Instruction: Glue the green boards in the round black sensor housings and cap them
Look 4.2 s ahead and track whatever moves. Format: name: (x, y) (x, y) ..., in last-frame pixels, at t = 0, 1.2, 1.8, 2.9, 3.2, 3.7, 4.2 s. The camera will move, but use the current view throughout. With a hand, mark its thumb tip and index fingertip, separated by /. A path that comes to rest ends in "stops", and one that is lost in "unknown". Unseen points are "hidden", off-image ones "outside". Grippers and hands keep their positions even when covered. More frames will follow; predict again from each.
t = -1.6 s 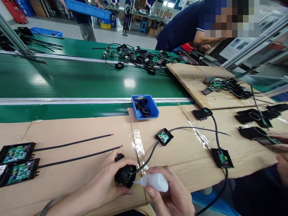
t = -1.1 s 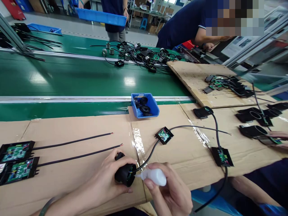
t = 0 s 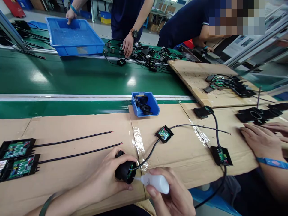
white glue bottle: (155, 182) (154, 175) hidden (172, 140) (122, 102) (109, 99) (110, 98)
round black sensor housing with cable: (126, 170) (129, 170) (129, 170) (130, 172) (127, 165) (126, 162) (126, 165)
left hand: (130, 190)/(137, 163) (135, 195)/(135, 162) (135, 198)/(136, 164) (134, 189)/(137, 163) (134, 181)/(132, 160) (134, 177)/(129, 154) (119, 149)/(121, 139)
right hand: (150, 184)/(152, 174) (150, 175)/(153, 165) unknown

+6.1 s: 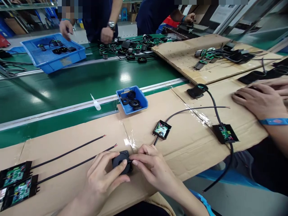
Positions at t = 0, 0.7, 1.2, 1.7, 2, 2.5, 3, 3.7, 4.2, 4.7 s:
round black sensor housing with cable: (122, 164) (123, 163) (126, 169) (128, 173) (129, 173) (129, 173) (129, 173) (125, 171) (126, 171) (129, 171)
round black cap: (121, 163) (120, 163) (123, 167) (126, 172) (127, 173) (128, 172) (128, 170) (127, 168) (127, 169) (128, 170)
left hand: (125, 172)/(126, 162) (123, 171)/(127, 161) (126, 177)/(131, 171) (129, 167)/(133, 153) (129, 167)/(132, 154) (129, 166)/(130, 155) (129, 166)/(132, 157) (127, 187)/(132, 156) (128, 171)/(132, 156) (129, 167)/(131, 155)
right hand: (134, 159)/(128, 159) (144, 162)/(142, 161) (133, 180)/(128, 156) (132, 177)/(128, 157) (131, 175)/(127, 159) (131, 176)/(127, 159) (130, 176)/(128, 160) (129, 174)/(127, 160) (130, 175)/(128, 160) (130, 175)/(129, 162)

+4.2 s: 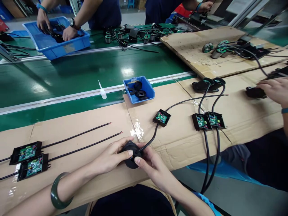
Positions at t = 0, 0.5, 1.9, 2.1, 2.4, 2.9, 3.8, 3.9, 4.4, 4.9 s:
white glue bottle: (103, 92) (103, 92) (103, 92) (103, 92) (103, 92) (103, 92) (103, 92) (103, 92) (103, 92) (117, 102)
round black sensor housing with cable: (131, 154) (132, 156) hidden hidden hidden hidden (1, 145) stops
round black sensor housing with cable: (202, 85) (202, 85) (202, 85) (202, 85) (198, 85) (191, 86) (111, 131) (111, 137) (104, 146) (106, 148)
round black cap: (131, 154) (131, 156) hidden hidden hidden hidden outside stops

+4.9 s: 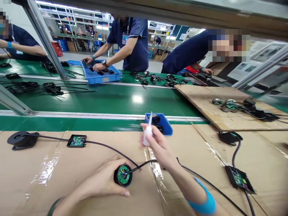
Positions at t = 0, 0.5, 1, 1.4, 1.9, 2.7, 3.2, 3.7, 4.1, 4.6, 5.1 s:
white glue bottle: (148, 133) (161, 184) (165, 189) (155, 192) (152, 192) (151, 191) (151, 191) (153, 194) (154, 198) (156, 200) (155, 207)
round black sensor housing with cable: (123, 175) (128, 184) (129, 188) (131, 190) stops
left hand: (130, 200)/(132, 171) (132, 203)/(137, 179) (128, 199)/(137, 182) (124, 200)/(135, 184) (122, 198)/(139, 179) (118, 194)/(142, 173) (118, 195)/(134, 185) (120, 198)/(140, 174) (123, 198)/(141, 171) (124, 197)/(141, 172) (124, 199)/(135, 180)
right hand: (144, 133)/(140, 127) (166, 183)/(160, 177) (162, 188)/(160, 181) (152, 194)/(151, 184) (149, 191)/(148, 183) (148, 191)/(147, 184) (148, 189)/(147, 183) (150, 189)/(149, 184) (150, 192)/(150, 188) (152, 198)/(151, 189) (150, 201)/(150, 192)

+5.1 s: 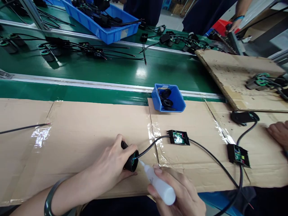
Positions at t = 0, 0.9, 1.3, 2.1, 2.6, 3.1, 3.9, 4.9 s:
white glue bottle: (160, 185) (189, 176) (167, 174) (163, 171) (162, 165) (163, 162) (127, 88) (127, 88)
round black sensor housing with cable: (131, 159) (133, 159) (135, 159) (135, 158) (136, 160) (136, 160) (130, 145) (135, 150)
left hand: (123, 168)/(135, 153) (135, 169)/(138, 152) (150, 183)/(140, 155) (150, 183)/(140, 155) (151, 187)/(141, 155) (150, 184)/(140, 153) (137, 155)/(131, 139) (128, 137)/(127, 123)
right hand: (154, 178)/(155, 171) (189, 177)/(182, 164) (166, 176)/(167, 164) (160, 175)/(160, 161) (164, 168)/(156, 157) (166, 164)/(163, 153) (124, 88)/(126, 85) (161, 103)/(165, 103)

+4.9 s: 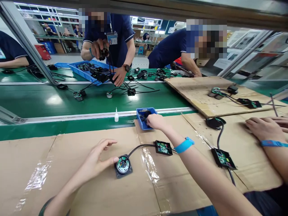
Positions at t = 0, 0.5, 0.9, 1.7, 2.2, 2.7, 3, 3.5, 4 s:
round black sensor housing with cable: (123, 166) (123, 166) (124, 165) (126, 163) (126, 163) (128, 163) (125, 165) (126, 169) (126, 170)
round black cap: hidden (134, 130) (116, 156) (124, 162) (125, 162) (126, 162) (124, 165) (125, 169) (125, 169)
left hand: (117, 156)/(117, 144) (129, 143)/(123, 126) (117, 160)/(120, 148) (129, 169)/(128, 159) (128, 170)/(128, 160) (127, 172)/(130, 160) (123, 171)/(128, 163) (127, 168)/(128, 153) (126, 165)/(128, 155)
right hand: (146, 123)/(149, 123) (136, 129)/(137, 134) (135, 159)/(132, 153) (138, 158)/(136, 160) (138, 159)/(136, 160) (142, 159)/(140, 159) (131, 170)/(128, 160) (129, 175)/(126, 157) (127, 173)/(125, 159)

